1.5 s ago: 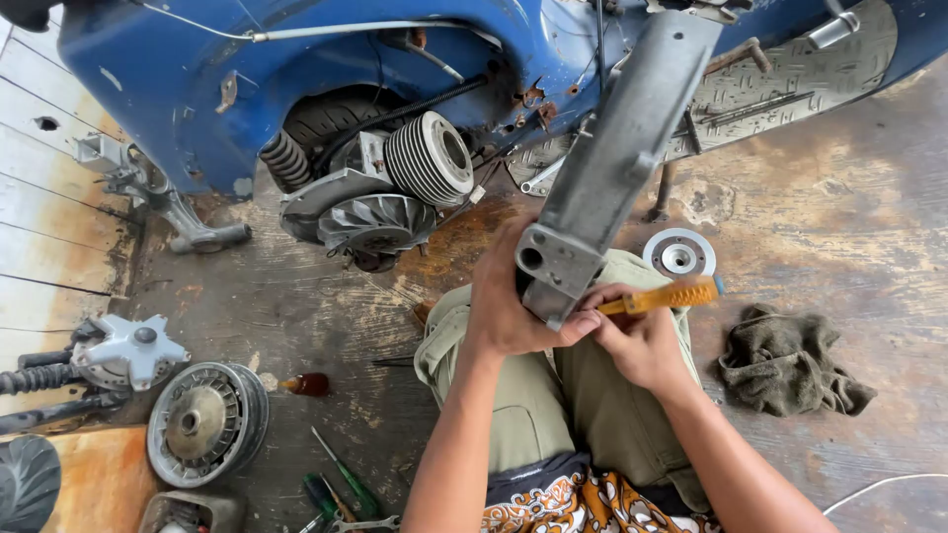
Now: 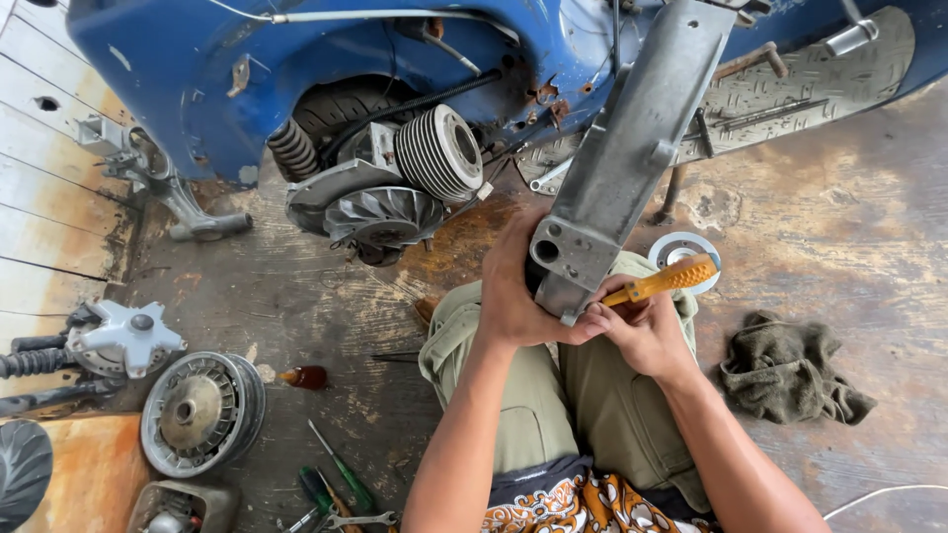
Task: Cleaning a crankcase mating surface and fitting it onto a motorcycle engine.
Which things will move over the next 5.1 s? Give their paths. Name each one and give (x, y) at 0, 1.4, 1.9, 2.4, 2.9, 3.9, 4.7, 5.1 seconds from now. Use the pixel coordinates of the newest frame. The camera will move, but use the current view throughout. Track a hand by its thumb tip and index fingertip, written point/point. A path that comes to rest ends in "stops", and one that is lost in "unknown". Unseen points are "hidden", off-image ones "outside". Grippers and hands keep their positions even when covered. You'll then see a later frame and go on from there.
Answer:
grey aluminium crankcase half: (622, 166) (623, 160) (615, 159) (604, 157) (603, 157) (612, 157) (611, 161) (606, 162)
yellow-handled screwdriver: (646, 287) (643, 296) (641, 295) (655, 355) (642, 378) (659, 348) (654, 309) (650, 315)
left hand: (614, 330)/(565, 216) (614, 322)/(563, 216) (612, 321)/(564, 216) stops
right hand: (593, 308)/(591, 300) (584, 322)/(584, 316) (586, 313)/(587, 312) (579, 340)/(590, 336) (578, 344)/(584, 344) (587, 336)/(598, 332) (591, 321)/(595, 321) (587, 319)/(588, 321)

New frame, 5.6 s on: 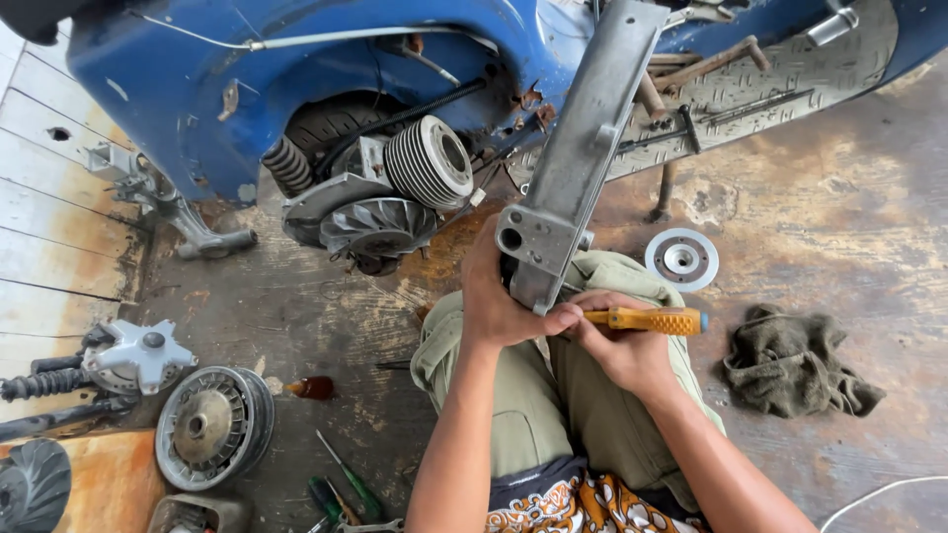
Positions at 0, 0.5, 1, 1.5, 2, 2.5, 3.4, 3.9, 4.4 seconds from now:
yellow-handled screwdriver: (631, 318) (628, 327) (625, 331) (634, 337) (636, 335) (633, 333) (618, 375) (609, 395) (626, 364)
left hand: (587, 314)/(538, 229) (587, 314)/(539, 236) (583, 315)/(536, 241) (584, 319)/(534, 244) (584, 323)/(535, 249) (580, 315)/(536, 237) (581, 310)/(536, 237) (583, 318)/(533, 236) (580, 318)/(530, 231)
right hand: (567, 319)/(572, 319) (558, 321)/(565, 316) (563, 316)/(565, 313) (567, 322)/(575, 324) (574, 322)/(580, 325) (573, 318)/(578, 323) (557, 347)/(561, 345) (550, 351)/(550, 351) (561, 343)/(571, 345)

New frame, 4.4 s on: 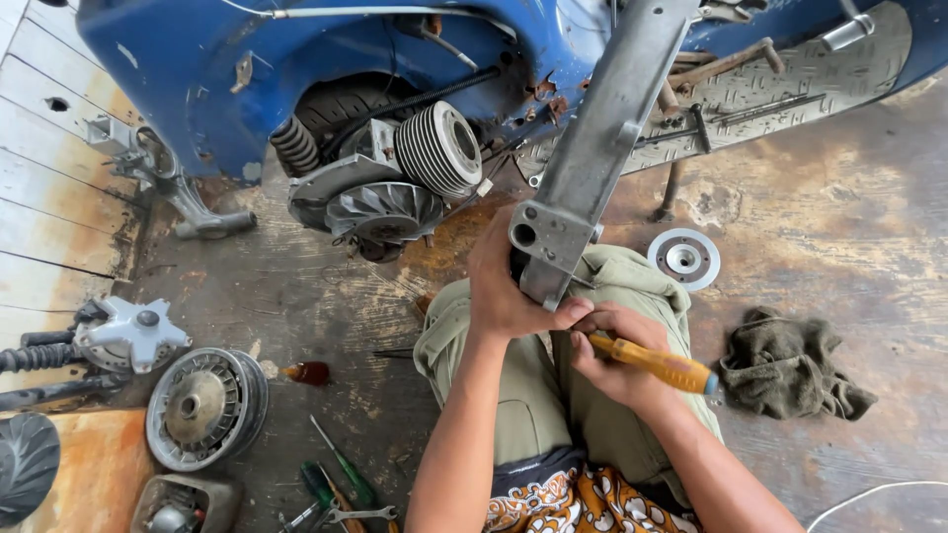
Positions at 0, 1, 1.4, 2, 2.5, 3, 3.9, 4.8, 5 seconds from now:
grey aluminium crankcase half: (591, 155) (591, 156) (585, 156) (585, 158) (588, 159) (584, 153) (552, 169) (561, 180) (564, 180)
yellow-handled screwdriver: (637, 355) (630, 350) (633, 347) (620, 339) (626, 326) (671, 305) (645, 346) stops
left hand: (597, 306)/(548, 216) (599, 307)/(551, 224) (597, 306)/(550, 231) (597, 310)/(550, 232) (598, 308)/(550, 224) (597, 305)/(546, 221) (554, 286)/(527, 213) (569, 301)/(533, 239) (569, 304)/(533, 238)
right hand: (571, 331)/(581, 334) (568, 324)/(576, 334) (568, 325)/(572, 330) (563, 325)/(567, 326) (567, 327)/(579, 324) (605, 304)/(612, 307) (588, 332)/(592, 316) (578, 327)/(580, 331) (580, 324)/(583, 331)

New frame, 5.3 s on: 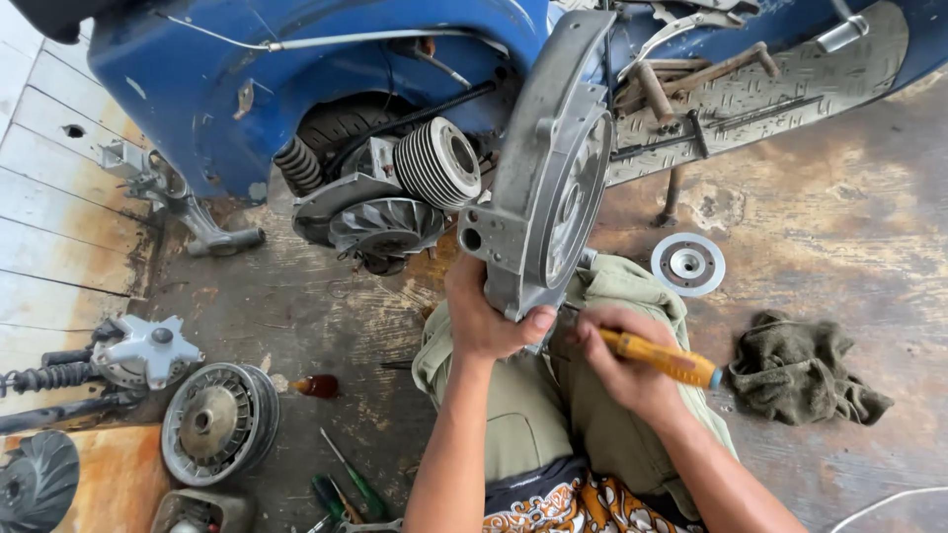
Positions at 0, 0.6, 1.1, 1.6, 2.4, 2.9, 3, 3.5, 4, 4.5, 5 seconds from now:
grey aluminium crankcase half: (548, 192) (548, 190) (550, 193) (553, 195) (550, 205) (520, 251) (511, 250) (507, 273) (523, 272) (529, 274) (542, 274)
yellow-handled screwdriver: (640, 349) (625, 348) (620, 351) (621, 352) (678, 347) (658, 361) (647, 360) (617, 338) (633, 340) (641, 358) (643, 368)
left hand: (559, 315)/(523, 248) (561, 310)/(522, 244) (563, 314)/(522, 245) (568, 316)/(525, 246) (581, 256)/(529, 206) (549, 253)/(519, 253) (540, 248)/(512, 253) (534, 269)/(496, 268) (544, 274)/(508, 268) (537, 271)/(511, 274) (527, 262)/(515, 281)
right hand: (578, 329)/(578, 330) (567, 331)/(565, 332) (565, 323)/(568, 330) (559, 334)/(561, 337) (631, 314)/(625, 309) (591, 338)/(599, 324) (583, 346)/(590, 334) (548, 342)/(551, 337) (565, 345)/(577, 338) (567, 351)/(582, 347) (568, 341)/(580, 343)

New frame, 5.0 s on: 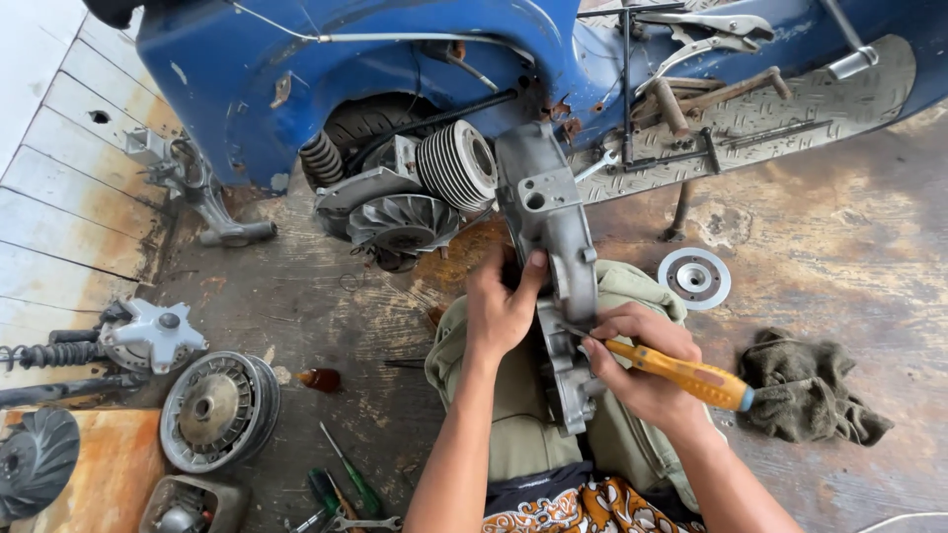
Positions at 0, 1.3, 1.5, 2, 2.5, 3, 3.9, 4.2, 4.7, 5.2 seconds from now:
yellow-handled screwdriver: (656, 363) (655, 393) (660, 372) (689, 376) (641, 390) (641, 393) (664, 372) (699, 375) (687, 381) (687, 363)
left hand: (545, 256)/(531, 276) (545, 263)/(527, 283) (506, 272)/(522, 273) (554, 328)/(527, 266) (538, 319)/(524, 260) (538, 321)/(522, 265) (541, 329)/(522, 264) (556, 322)/(524, 268) (563, 326)/(527, 265) (589, 318)/(532, 263)
right hand: (583, 334)/(594, 336) (590, 343)/(612, 365) (598, 337)/(606, 346) (636, 333)/(633, 344) (582, 342)/(589, 351) (582, 335)/(597, 353) (597, 339)/(600, 344) (661, 329)/(647, 341) (632, 336)/(640, 335) (620, 325)/(626, 320)

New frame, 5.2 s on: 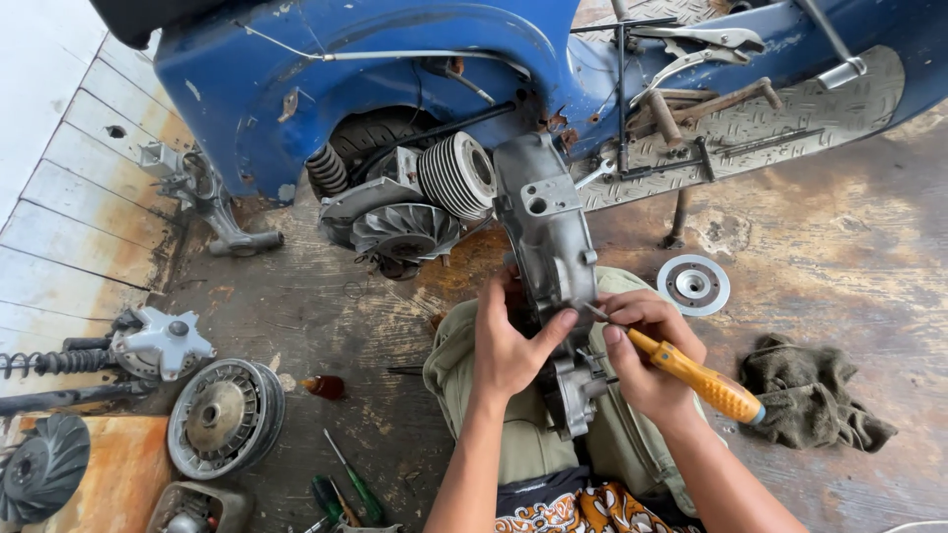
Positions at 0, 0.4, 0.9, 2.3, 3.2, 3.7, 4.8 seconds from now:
grey aluminium crankcase half: (555, 278) (560, 290) (560, 298) stops
yellow-handled screwdriver: (677, 361) (678, 360) (672, 298) (673, 326) (669, 327) (677, 327) (674, 316)
left hand: (582, 319)/(528, 267) (597, 331)/(537, 277) (591, 322)/(538, 285) stops
right hand: (611, 325)/(618, 320) (623, 323)/(626, 320) (605, 292)/(612, 292) (599, 302)/(606, 308) (604, 299)/(608, 305) (603, 304)/(610, 313) (595, 292)/(602, 298)

